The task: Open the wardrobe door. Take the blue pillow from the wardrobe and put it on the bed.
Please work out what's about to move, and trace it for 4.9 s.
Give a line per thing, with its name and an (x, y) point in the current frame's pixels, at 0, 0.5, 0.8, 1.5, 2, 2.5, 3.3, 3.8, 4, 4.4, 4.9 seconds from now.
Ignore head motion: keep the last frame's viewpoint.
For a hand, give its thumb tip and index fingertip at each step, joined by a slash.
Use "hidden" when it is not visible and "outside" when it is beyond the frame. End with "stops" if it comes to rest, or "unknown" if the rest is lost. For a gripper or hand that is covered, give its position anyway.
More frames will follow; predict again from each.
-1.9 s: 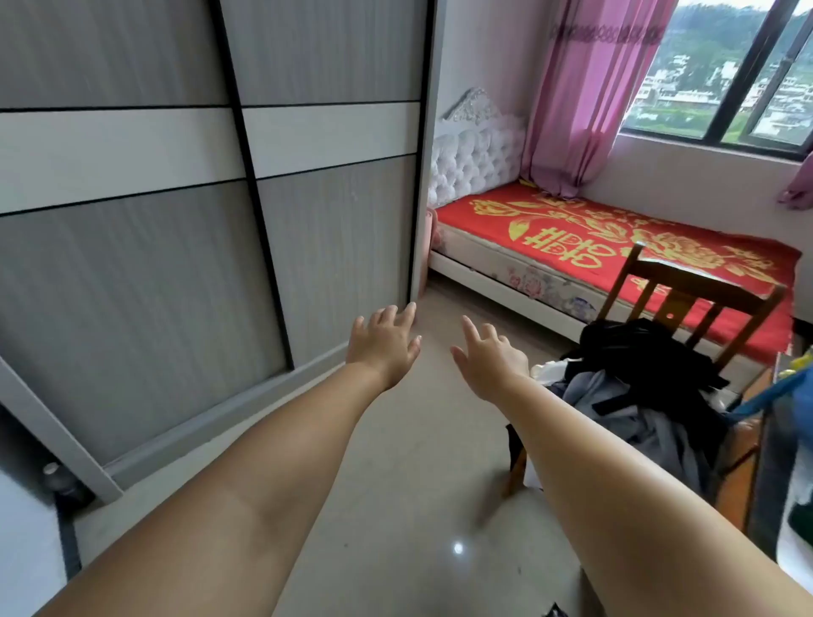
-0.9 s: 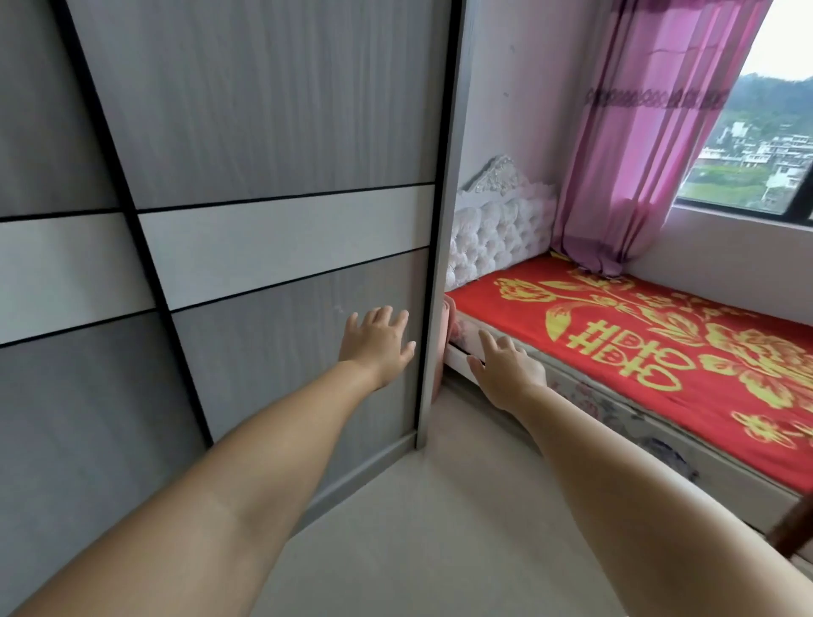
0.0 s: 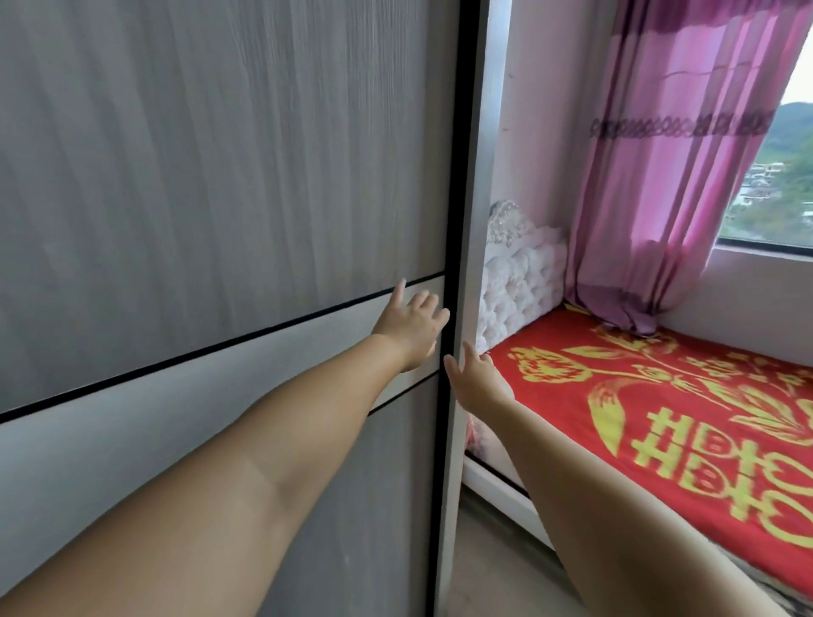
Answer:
gray sliding wardrobe door: (241, 293) (241, 293) (259, 291) (136, 334) outside outside hidden outside outside hidden hidden
left hand: (433, 335)/(443, 303) (432, 305)/(449, 286) (441, 295)/(455, 273) (358, 300)/(365, 302) (175, 393)/(183, 362) outside outside (221, 599)/(213, 571) (256, 581)/(249, 561) (260, 547)/(250, 540) (216, 547)/(200, 528)
right hand: (448, 354)/(465, 339) (418, 331)/(448, 326) (420, 331)/(451, 331) (367, 359)/(376, 352) (198, 441)/(219, 439) outside outside (272, 525)/(289, 495) (301, 532)/(310, 504) (294, 515)/(298, 499) (272, 499)/(275, 476)

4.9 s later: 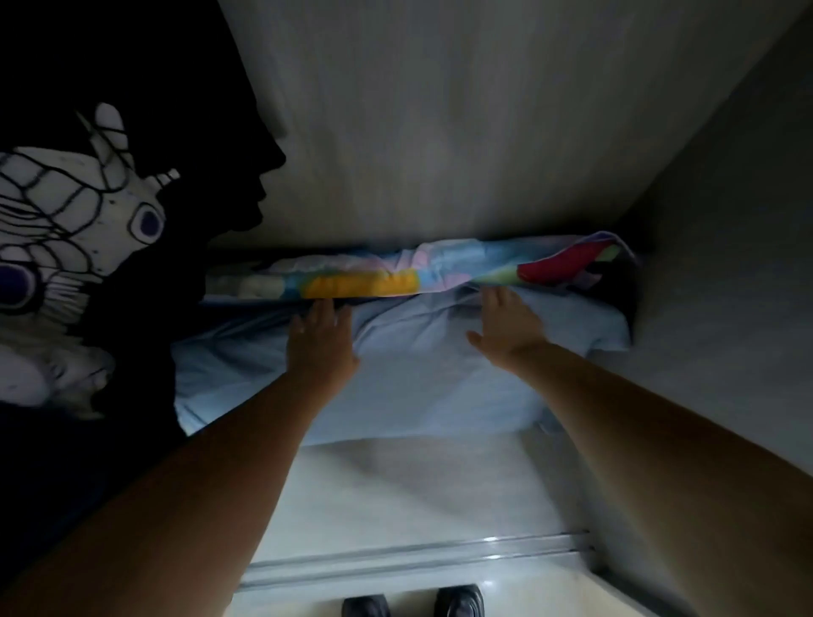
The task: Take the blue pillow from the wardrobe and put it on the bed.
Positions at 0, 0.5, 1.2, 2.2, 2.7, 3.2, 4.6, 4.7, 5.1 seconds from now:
blue pillow: (404, 369) (407, 385) (478, 433) hidden hidden hidden hidden hidden hidden
left hand: (359, 354)/(345, 308) (332, 352)/(332, 347) (317, 256)/(345, 253) unknown
right hand: (467, 329)/(487, 286) (470, 360)/(487, 333) (610, 392)/(642, 400) unknown

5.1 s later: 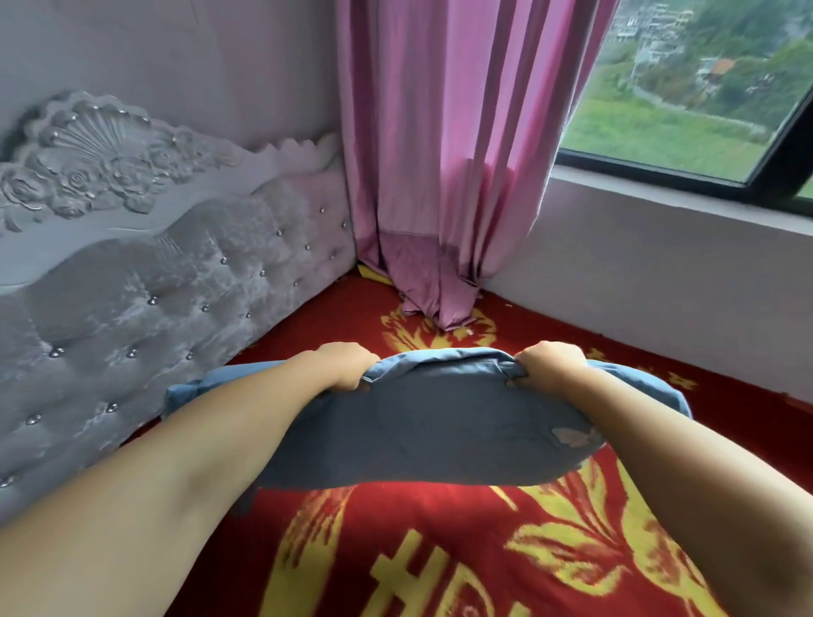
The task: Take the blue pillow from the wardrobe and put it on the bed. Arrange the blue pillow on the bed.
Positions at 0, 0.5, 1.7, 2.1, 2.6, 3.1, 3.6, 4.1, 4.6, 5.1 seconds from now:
blue pillow: (429, 422) (412, 408) (428, 306) (385, 289) (373, 249) (370, 281) (359, 288) (375, 284) (378, 291) (369, 292)
left hand: (357, 376)/(367, 374) (344, 349)/(352, 349) (363, 288)/(372, 290) (333, 272)/(327, 271) (334, 234)/(326, 237) (322, 257)/(318, 255) (325, 302)/(304, 298) (324, 313)/(304, 332) (324, 322)/(301, 334) (326, 258)/(311, 254)
right hand: (502, 379)/(516, 368) (475, 361)/(491, 358) (472, 255)/(470, 259) (412, 232)/(419, 233) (395, 195)/(395, 190) (374, 227)/(370, 227) (371, 275)/(364, 263) (381, 285)/(372, 276) (377, 294)/(370, 285) (372, 256)/(367, 254)

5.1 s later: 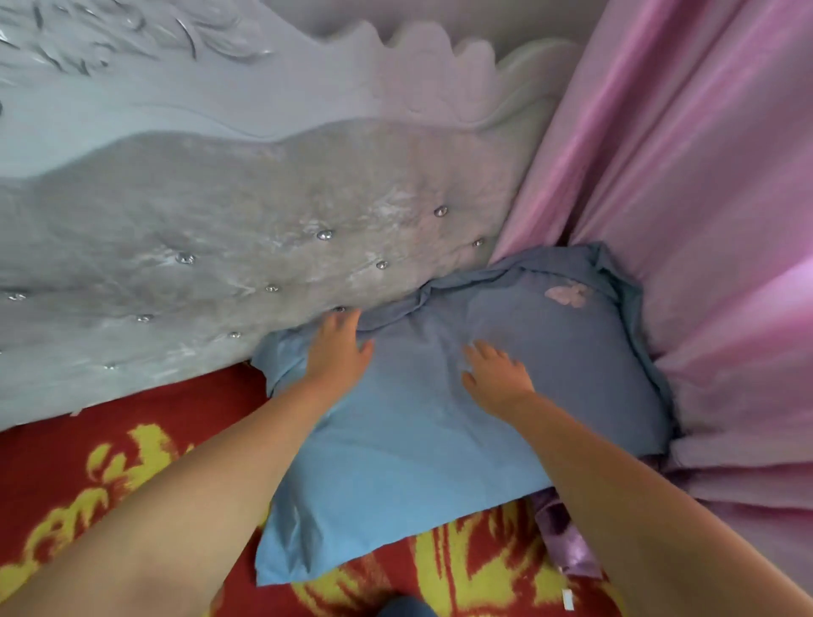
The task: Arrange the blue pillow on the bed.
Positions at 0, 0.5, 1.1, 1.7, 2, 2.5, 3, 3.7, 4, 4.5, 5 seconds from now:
left hand: (368, 339)/(353, 309) (214, 332)/(223, 289) (414, 365)/(449, 304) outside outside (19, 592)/(96, 485) outside unknown
right hand: (466, 371)/(466, 349) (390, 360)/(402, 323) (506, 473)/(550, 430) outside outside outside unknown

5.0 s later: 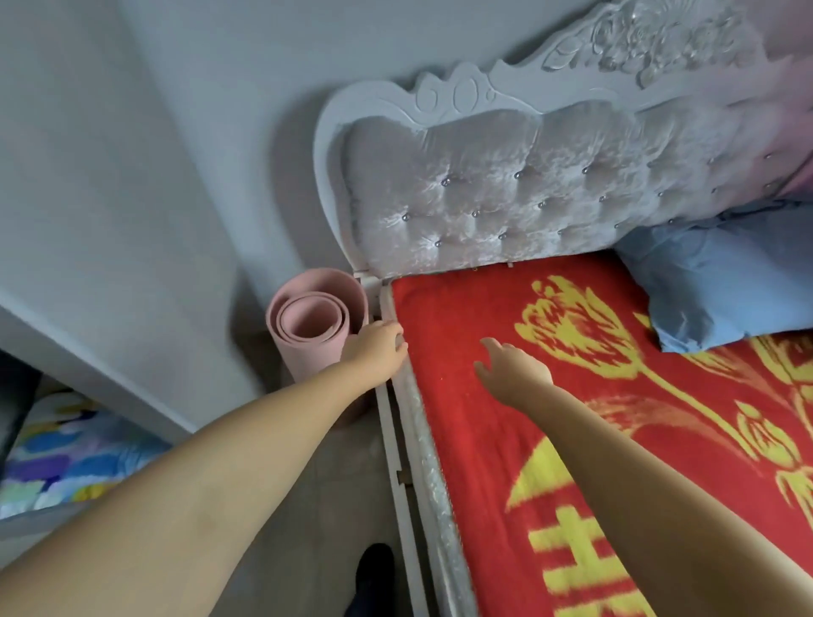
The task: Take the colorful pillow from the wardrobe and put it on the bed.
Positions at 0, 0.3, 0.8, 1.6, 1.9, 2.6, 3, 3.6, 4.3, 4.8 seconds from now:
colorful patterned pillow: (76, 458) (76, 458) (76, 458) (76, 458) (76, 458) (76, 458) (76, 458) (102, 415) outside outside
left hand: (404, 339)/(401, 332) (359, 429)/(353, 425) (63, 533)/(76, 507) outside outside (99, 376)/(105, 361) (142, 373)/(145, 346) (102, 390)/(104, 380) (6, 385)/(31, 368) outside/(29, 530)
right hand: (479, 357)/(485, 339) (447, 433)/(451, 398) (183, 521)/(203, 492) outside outside (129, 371)/(143, 352) (173, 370)/(182, 341) (137, 388)/(151, 374) (37, 416)/(72, 400) outside

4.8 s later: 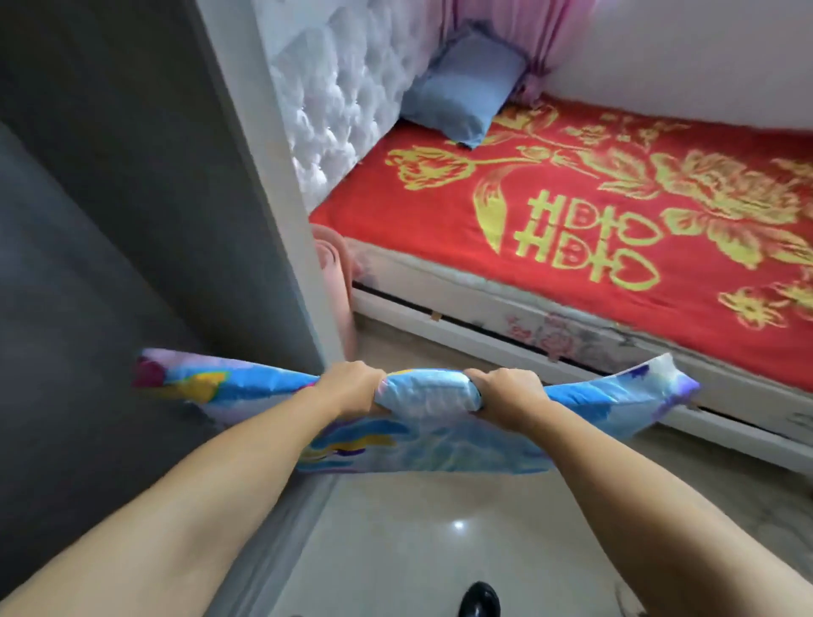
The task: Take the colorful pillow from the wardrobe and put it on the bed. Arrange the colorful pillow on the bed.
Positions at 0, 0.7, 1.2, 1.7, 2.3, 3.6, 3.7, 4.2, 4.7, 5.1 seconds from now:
colorful patterned pillow: (426, 422) (597, 290) (493, 145) (425, 86) (397, 124) (400, 163) (402, 169) (401, 166) (401, 146) (401, 146)
left hand: (387, 404)/(382, 392) (591, 262)/(558, 257) (476, 127)/(463, 129) (419, 78)/(406, 82) (416, 126)/(413, 129) (374, 145)/(363, 143) (372, 158)/(360, 153) (362, 157)/(353, 157) (387, 114)/(388, 110) (406, 48)/(407, 42)
right hand: (469, 399)/(467, 379) (657, 265)/(654, 253) (529, 113)/(527, 109) (446, 61)/(433, 53) (444, 117)/(436, 110) (443, 165)/(450, 160) (436, 173)/(446, 172) (428, 189)/(438, 188) (431, 123)/(441, 122) (439, 59)/(446, 46)

